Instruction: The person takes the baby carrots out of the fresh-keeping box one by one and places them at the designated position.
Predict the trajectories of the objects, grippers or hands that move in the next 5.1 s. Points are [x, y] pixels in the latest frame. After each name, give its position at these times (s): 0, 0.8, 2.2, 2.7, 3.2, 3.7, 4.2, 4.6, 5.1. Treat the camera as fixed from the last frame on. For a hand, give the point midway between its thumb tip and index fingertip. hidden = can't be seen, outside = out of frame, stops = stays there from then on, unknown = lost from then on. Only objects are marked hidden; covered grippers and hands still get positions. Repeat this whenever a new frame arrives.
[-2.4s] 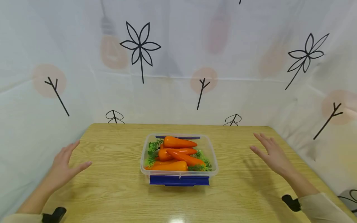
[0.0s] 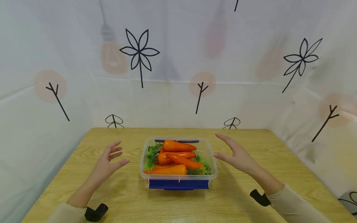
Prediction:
orange toy carrot with green leaves: [187, 162] [187, 162] [186, 162] [186, 161] [189, 156] [194, 146] [208, 140] [221, 137] [231, 137]
left hand: [129, 151] [145, 154] [148, 157] stops

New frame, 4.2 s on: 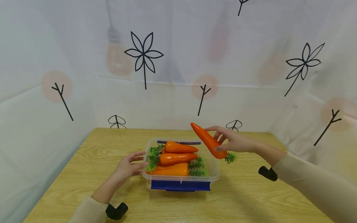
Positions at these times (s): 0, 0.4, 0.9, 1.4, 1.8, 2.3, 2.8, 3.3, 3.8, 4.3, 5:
orange toy carrot with green leaves: [210, 142] [223, 138] [234, 139] [234, 145] [230, 150] [228, 158] [228, 159] [228, 155] stops
right hand: [214, 141] [228, 136] [240, 137] [240, 143] [237, 148] [233, 153] [234, 155] [239, 144] [236, 137] [228, 133] [212, 129]

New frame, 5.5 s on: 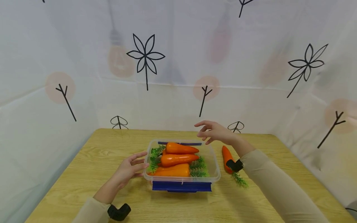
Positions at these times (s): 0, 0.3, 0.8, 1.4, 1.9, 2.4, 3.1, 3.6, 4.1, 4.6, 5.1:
orange toy carrot with green leaves: [178, 160] [178, 160] [178, 160] [178, 160] [177, 160] [180, 155] [186, 149] [195, 142] [206, 143] [217, 146] [228, 152]
right hand: [201, 131] [194, 133] [185, 139] [181, 155] [179, 160] [183, 154] [189, 148] [199, 142] [211, 142] [223, 146] [234, 149]

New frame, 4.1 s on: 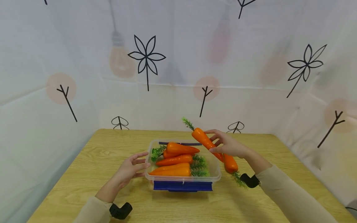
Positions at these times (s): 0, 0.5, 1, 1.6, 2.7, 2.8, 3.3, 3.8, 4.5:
orange toy carrot with green leaves: [207, 143] [218, 146] [229, 152] [237, 156] stops
right hand: [212, 142] [223, 146] [234, 149] [243, 152] [243, 156] [243, 157] [247, 155] [245, 146] [232, 140]

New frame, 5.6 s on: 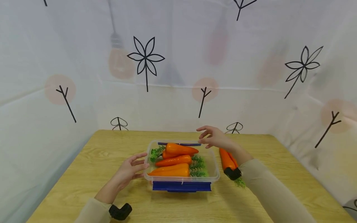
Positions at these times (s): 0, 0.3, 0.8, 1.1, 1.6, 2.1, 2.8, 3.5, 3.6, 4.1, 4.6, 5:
orange toy carrot with green leaves: [180, 149] [180, 149] [180, 149] [180, 149] [180, 151] [179, 154] [182, 147] [192, 143] [195, 143] [206, 145] [216, 148] [226, 151]
right hand: [203, 136] [196, 136] [187, 140] [184, 144] [183, 150] [184, 155] [185, 147] [196, 141] [198, 141] [210, 143] [222, 145] [231, 148]

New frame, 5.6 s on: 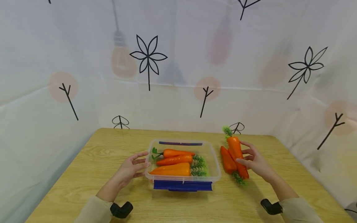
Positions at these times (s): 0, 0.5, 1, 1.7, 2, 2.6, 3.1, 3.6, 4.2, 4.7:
orange toy carrot with green leaves: [237, 154] [245, 158] [248, 161] [245, 162] stops
right hand: [244, 151] [251, 154] [253, 157] [250, 159] [249, 159] [252, 152] [251, 142] [243, 137] [230, 137] [217, 139]

